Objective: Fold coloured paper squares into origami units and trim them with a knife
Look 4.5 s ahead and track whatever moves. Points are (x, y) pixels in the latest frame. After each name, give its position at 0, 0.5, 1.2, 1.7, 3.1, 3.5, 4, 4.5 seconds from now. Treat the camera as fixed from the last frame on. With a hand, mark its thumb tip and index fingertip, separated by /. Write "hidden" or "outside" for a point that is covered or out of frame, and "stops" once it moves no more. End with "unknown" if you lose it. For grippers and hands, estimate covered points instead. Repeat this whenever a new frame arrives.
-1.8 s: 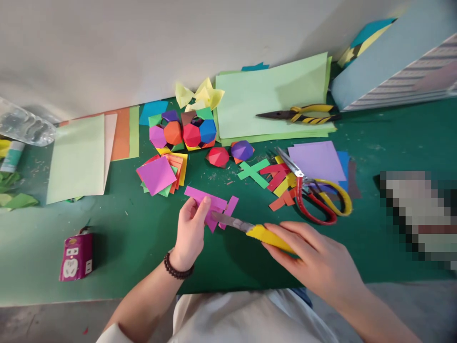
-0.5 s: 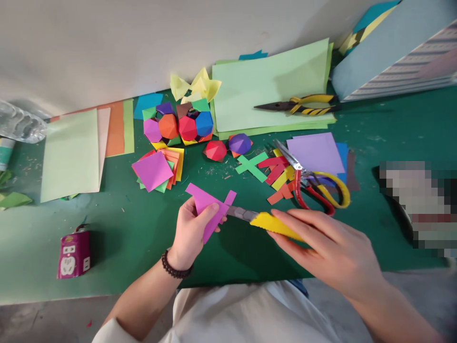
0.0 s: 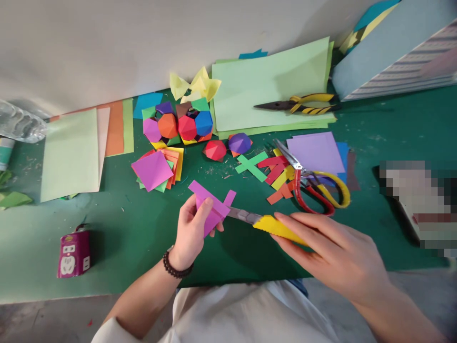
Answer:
yellow utility knife: (273, 226) (265, 224) (270, 226) (276, 225) (269, 221) (266, 219) stops
left hand: (213, 199)/(214, 209) (211, 198)/(210, 213) (210, 196)/(211, 212) (209, 197)/(202, 221) (223, 206)/(224, 208) (222, 203)/(224, 208) (212, 195)/(218, 208) (209, 196)/(214, 211)
right hand: (281, 227)/(278, 218) (271, 225)/(266, 213) (276, 226)/(272, 216) (281, 224)/(280, 214) (274, 220)/(273, 210) (270, 218)/(271, 208) (271, 221)/(266, 210) (269, 222)/(264, 209)

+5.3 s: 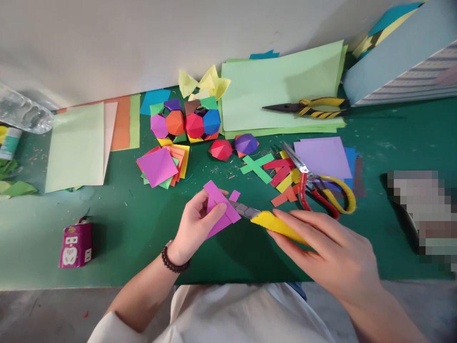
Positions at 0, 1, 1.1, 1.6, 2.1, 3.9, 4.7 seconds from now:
yellow utility knife: (273, 222) (278, 228) (278, 228) (276, 232) (277, 230) (282, 227) (276, 218)
magenta folded origami paper: (221, 212) (234, 231) (234, 231) (235, 233) (240, 236) hidden (234, 228)
left hand: (229, 203)/(226, 201) (229, 204)/(229, 215) (229, 205)/(229, 216) (234, 211)/(232, 221) (235, 210)/(236, 219) unknown
right hand: (280, 224)/(275, 212) (282, 227)/(279, 217) (284, 228)/(282, 218) (277, 230)/(275, 221) (280, 228)/(279, 218) (292, 227)/(286, 218) (281, 221)/(278, 209)

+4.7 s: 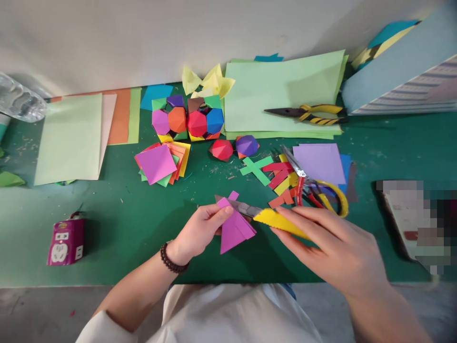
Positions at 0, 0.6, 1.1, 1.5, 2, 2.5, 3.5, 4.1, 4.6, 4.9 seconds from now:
yellow utility knife: (274, 220) (278, 211) stops
magenta folded origami paper: (233, 229) (221, 219) (222, 208) (235, 218) (233, 205) (232, 207) (151, 168) (148, 162) stops
magenta paper strips: (231, 202) (233, 210) hidden hidden hidden (252, 195) (235, 204) stops
lavender paper square: (318, 164) (318, 164) (318, 164) (318, 164) (318, 164) (318, 164) (318, 164) (318, 164) (317, 150) (319, 154)
left hand: (235, 206)/(243, 218) (233, 202)/(228, 211) (238, 193)/(231, 194) (236, 176)/(246, 195) (248, 221)/(218, 177) (236, 220)/(228, 207) (138, 161)/(135, 146) (143, 160)/(136, 147) (145, 161)/(129, 146) (154, 193)/(141, 179)
right hand: (279, 222)/(278, 210) (267, 217)/(273, 202) (239, 214)/(234, 213) (252, 210)/(249, 224) (260, 204)/(263, 217) (263, 205)/(262, 212) (245, 212)/(239, 219) (234, 212)/(233, 219) (324, 163)/(332, 157) (339, 154)/(349, 153)

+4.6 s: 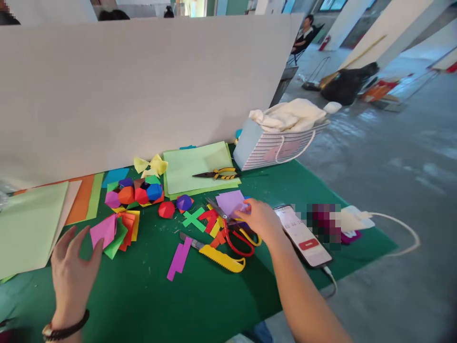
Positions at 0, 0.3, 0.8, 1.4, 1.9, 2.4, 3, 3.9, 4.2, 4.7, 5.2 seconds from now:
lavender paper square: (233, 202) (233, 205) (199, 262) (179, 313) (184, 315) (185, 308) (188, 306) stops
left hand: (103, 238)/(91, 227) (106, 267)/(95, 256) (159, 268)/(174, 259) (160, 321)/(156, 307) outside/(180, 338) (181, 337)/(190, 313) (180, 337)/(189, 314) (181, 335)/(189, 313) (182, 333)/(190, 313) (181, 338)/(189, 313) (184, 339)/(190, 312)
right hand: (239, 211)/(243, 205) (242, 204)/(248, 202) (202, 252)/(207, 248) (202, 317)/(186, 318) (194, 318)/(191, 311) (197, 308)/(189, 292) (204, 331)/(190, 311) (202, 329)/(193, 311) (202, 328)/(193, 311) (206, 338)/(194, 318) (209, 324)/(193, 308)

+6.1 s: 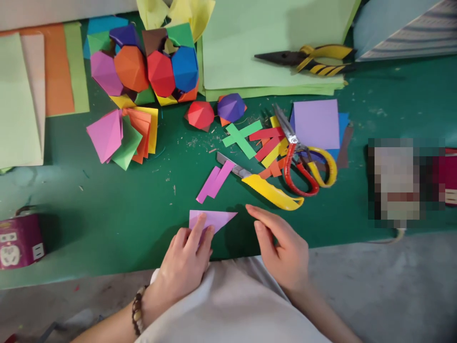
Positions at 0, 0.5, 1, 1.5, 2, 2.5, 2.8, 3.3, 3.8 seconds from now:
lavender paper square: (210, 220) (210, 220) (212, 221) (211, 224) (210, 232) (210, 245) (225, 253) (230, 262) (227, 244)
left hand: (204, 245)/(210, 228) (194, 249)/(213, 225) (196, 251)/(211, 223) (196, 247)/(212, 225) (193, 248)/(201, 237) (204, 239)/(198, 254) (214, 244)/(215, 257) (205, 245)/(223, 259) (212, 239)/(223, 247)
right hand: (255, 223)/(245, 212) (233, 225)/(230, 230) (216, 239)/(218, 248) (212, 256)/(207, 255) (242, 237)/(225, 236) (244, 236)/(230, 216) (220, 239)/(220, 238) (229, 240)/(226, 254) (236, 240)/(227, 237)

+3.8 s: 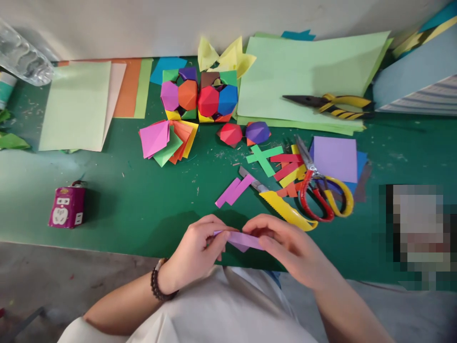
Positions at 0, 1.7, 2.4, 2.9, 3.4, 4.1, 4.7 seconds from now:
yellow utility knife: (278, 203) (278, 203) (258, 192) (270, 191) (263, 188) (257, 178) (269, 177)
lavender paper square: (243, 240) (232, 225) (191, 159) (203, 176) (215, 179) (213, 178) (218, 183)
left hand: (231, 232)/(238, 243) (226, 202)/(232, 212) (189, 146)/(190, 157) (201, 162)/(200, 167) (215, 167)/(210, 169) (225, 170)/(219, 172) (229, 173)/(217, 175)
right hand: (252, 237)/(244, 235) (237, 211)/(245, 226) (256, 190)/(261, 189) (263, 199)/(256, 181) (255, 186)/(249, 173) (253, 179)/(247, 170) (267, 179)/(256, 168)

